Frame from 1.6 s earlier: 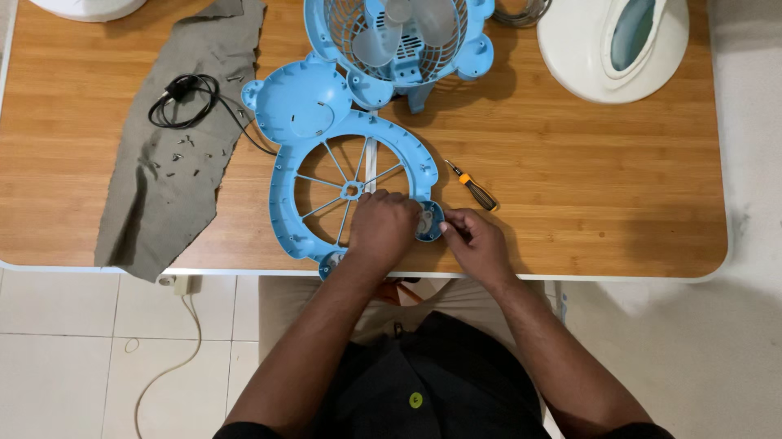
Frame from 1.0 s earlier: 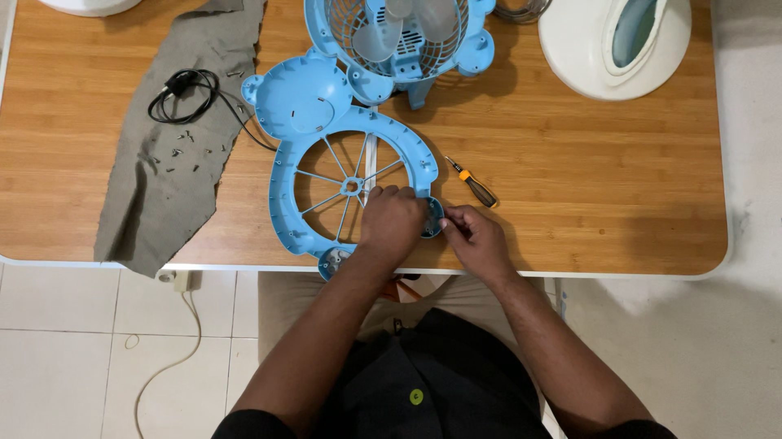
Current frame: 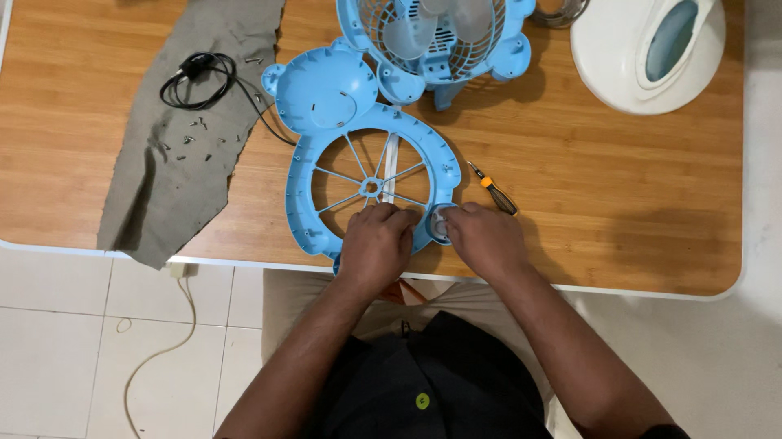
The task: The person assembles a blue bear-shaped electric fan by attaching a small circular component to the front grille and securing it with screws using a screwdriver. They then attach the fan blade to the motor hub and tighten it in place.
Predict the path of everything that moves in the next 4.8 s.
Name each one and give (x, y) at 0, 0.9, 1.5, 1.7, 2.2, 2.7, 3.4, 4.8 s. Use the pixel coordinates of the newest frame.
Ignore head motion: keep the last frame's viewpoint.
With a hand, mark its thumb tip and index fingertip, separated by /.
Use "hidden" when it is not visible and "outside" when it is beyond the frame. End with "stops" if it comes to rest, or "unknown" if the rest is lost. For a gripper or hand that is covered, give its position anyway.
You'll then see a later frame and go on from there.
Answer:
blue bear-shaped front fan grille: (371, 188) (366, 181) (366, 181) (366, 181) (368, 179) (358, 191) (361, 241) (390, 254)
small gray paw-shaped insert: (440, 222) (448, 212) (466, 198) (465, 197) (473, 202) (483, 210) (508, 241) (505, 268)
left hand: (408, 227)/(417, 217) (439, 207)/(439, 199) (365, 178)/(361, 168) (364, 196)/(366, 180) (406, 238)/(370, 181) (411, 246)/(369, 201) (425, 289)/(377, 238) (450, 299)/(404, 251)
right hand: (446, 225)/(443, 215) (469, 212)/(463, 200) (470, 206)/(468, 192) (470, 205)/(467, 193) (483, 204)/(478, 197) (494, 215)/(488, 204) (519, 253)/(525, 233) (501, 277)/(513, 266)

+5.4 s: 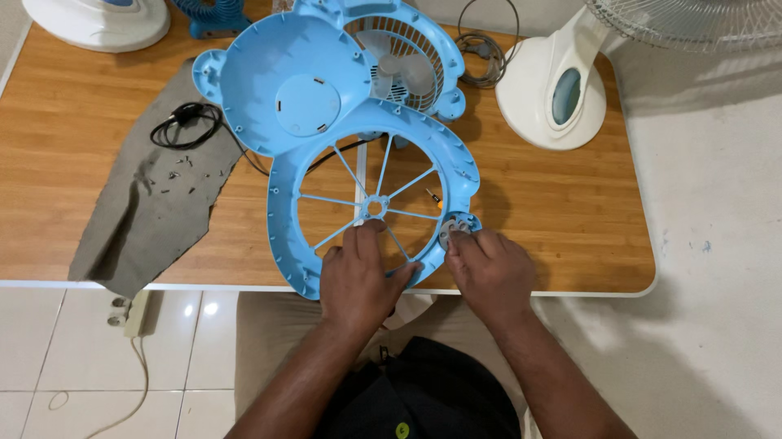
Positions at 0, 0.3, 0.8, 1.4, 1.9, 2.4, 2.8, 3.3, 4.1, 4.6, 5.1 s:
blue bear-shaped front fan grille: (374, 209) (371, 209) (365, 202) (349, 211) (347, 215) (340, 214) (345, 210) (342, 216) (355, 236) (353, 235) (348, 252)
small gray paw-shaped insert: (453, 233) (446, 232) (448, 226) (427, 232) (423, 234) (420, 231) (425, 226) (429, 230) (439, 249) (443, 250) (447, 256)
left hand: (415, 269)/(380, 227) (413, 267)/(378, 225) (414, 261)/(373, 218) (422, 244)/(411, 231) (410, 243)/(416, 234) (414, 230)/(414, 227) (418, 231)/(413, 219) (411, 276)/(387, 230) (415, 284)/(402, 253) (416, 294)/(411, 247) (420, 301)/(415, 262)
right hand: (450, 244)/(454, 235) (447, 247)/(452, 232) (470, 231)/(464, 205) (445, 238)/(442, 212) (440, 239)/(439, 214) (434, 240)/(433, 212) (438, 234)/(437, 208) (448, 235)/(444, 211) (437, 244)/(437, 224) (446, 245)/(444, 221) (441, 262)/(456, 229)

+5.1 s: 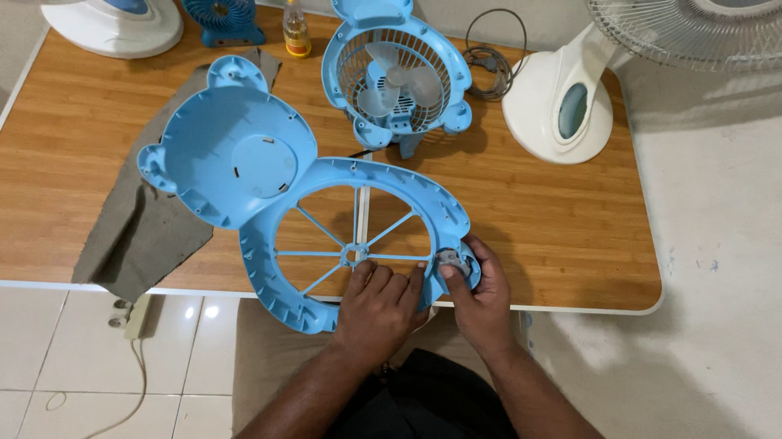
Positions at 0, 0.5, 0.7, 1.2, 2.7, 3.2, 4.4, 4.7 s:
blue bear-shaped front fan grille: (354, 255) (355, 261) (360, 255) (374, 226) (474, 143) (466, 149) (445, 152) (444, 152)
small gray paw-shaped insert: (452, 262) (451, 262) (450, 258) (447, 247) (514, 273) (511, 280) (501, 285) (496, 285)
left hand: (424, 306)/(420, 266) (426, 306)/(420, 266) (424, 302)/(421, 263) (418, 271)/(417, 262) (508, 319)/(507, 243) (507, 326)/(499, 247) (498, 328)/(485, 242) (492, 324)/(481, 246)
right hand: (446, 268)/(461, 236) (443, 272)/(453, 266) (453, 262)/(459, 258) (452, 248)/(455, 240) (510, 253)/(490, 246) (520, 252)/(506, 243) (492, 270)/(487, 259) (488, 279)/(485, 265)

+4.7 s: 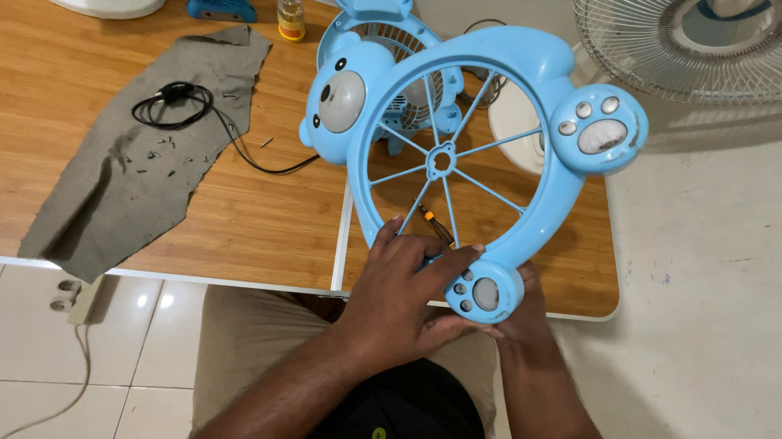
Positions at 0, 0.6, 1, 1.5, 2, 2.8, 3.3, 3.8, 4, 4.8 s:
blue bear-shaped front fan grille: (441, 160) (444, 166) (498, 156) (543, 295) (518, 298) (478, 275) (469, 275) (467, 272) (464, 267) (457, 258)
small gray paw-shaped insert: (483, 294) (478, 285) (503, 250) (464, 219) (441, 234) (408, 213) (401, 216) (397, 216) (397, 220) (412, 216)
left hand: (480, 330)/(474, 253) (489, 338)/(477, 246) (510, 321)/(497, 212) (449, 236)/(460, 225) (426, 244)/(445, 239) (397, 222)/(406, 223) (390, 222)/(399, 224) (384, 223)/(395, 220) (379, 224)/(390, 218) (377, 218)/(390, 215)
right hand: (476, 287)/(473, 273) (477, 286)/(482, 263) (500, 264)/(568, 198) (467, 248)/(481, 170) (459, 236)/(452, 195) (416, 238)/(423, 210) (413, 231)/(412, 221) (409, 229)/(411, 220) (412, 236)/(407, 226) (415, 236)/(421, 219)

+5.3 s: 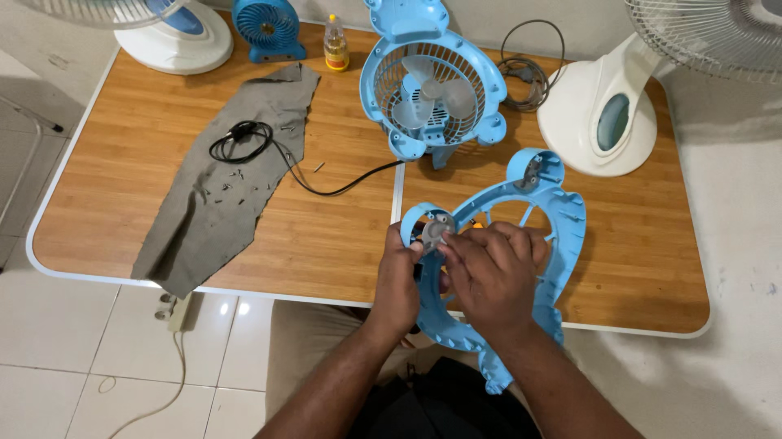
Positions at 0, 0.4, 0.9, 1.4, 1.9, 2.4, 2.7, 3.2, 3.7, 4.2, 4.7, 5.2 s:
blue bear-shaped front fan grille: (499, 261) (500, 258) (493, 248) (479, 239) (479, 235) (484, 229) (481, 233) (484, 229) (503, 228) (511, 231) (517, 232) (506, 233)
small gray paw-shaped insert: (437, 232) (444, 233) (432, 220) (424, 202) (422, 203) (421, 199) (421, 204) (423, 202) (426, 205) (431, 211) (440, 211) (441, 208)
left hand: (415, 245)/(427, 230) (414, 246)/(425, 226) (409, 240)/(416, 219) (410, 224)/(403, 195) (416, 217)/(405, 196) (415, 201)/(402, 188) (411, 205)/(403, 189) (415, 204)/(407, 187) (416, 204)/(412, 183) (426, 216)/(419, 188) (432, 216)/(430, 192) (432, 210)/(426, 185)
right hand: (441, 249)/(450, 236) (445, 252)/(453, 238) (437, 237)/(443, 228) (425, 217)/(431, 210) (424, 216)/(427, 208) (429, 217)/(429, 204) (446, 208)/(470, 208) (431, 209)/(460, 198) (436, 207)/(449, 204) (446, 218)/(444, 206) (451, 215)/(454, 207) (451, 205)/(483, 203)

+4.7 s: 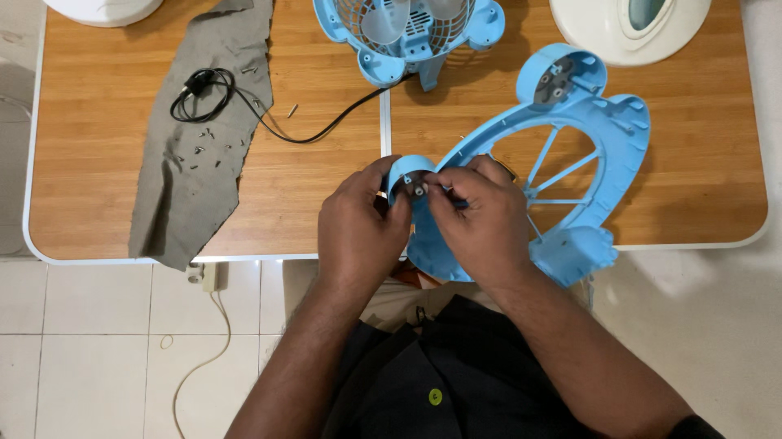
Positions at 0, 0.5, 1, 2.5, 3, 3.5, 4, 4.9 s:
blue bear-shaped front fan grille: (520, 199) (506, 201) (497, 207) (498, 217) (497, 222) (487, 220) (423, 193) (472, 187)
small gray paw-shaped insert: (415, 185) (415, 181) (410, 182) (400, 188) (401, 191) (392, 184) (329, 190) (391, 191)
orange and black screwdriver: (502, 168) (502, 168) (502, 168) (502, 168) (502, 168) (502, 168) (502, 168) (431, 168)
left hand: (405, 194)/(399, 161) (405, 186)/(392, 153) (398, 184)/(385, 156) (385, 188)/(377, 180) (386, 191)/(378, 184) (379, 181)/(372, 176) (312, 188)/(313, 182) (383, 185)/(373, 167)
right hand: (431, 188)/(433, 176) (429, 174)/(471, 165) (427, 179)/(434, 136) (419, 188)/(419, 169) (417, 191)/(417, 170) (413, 189)/(415, 151) (516, 185)/(519, 172) (419, 181)/(422, 164)

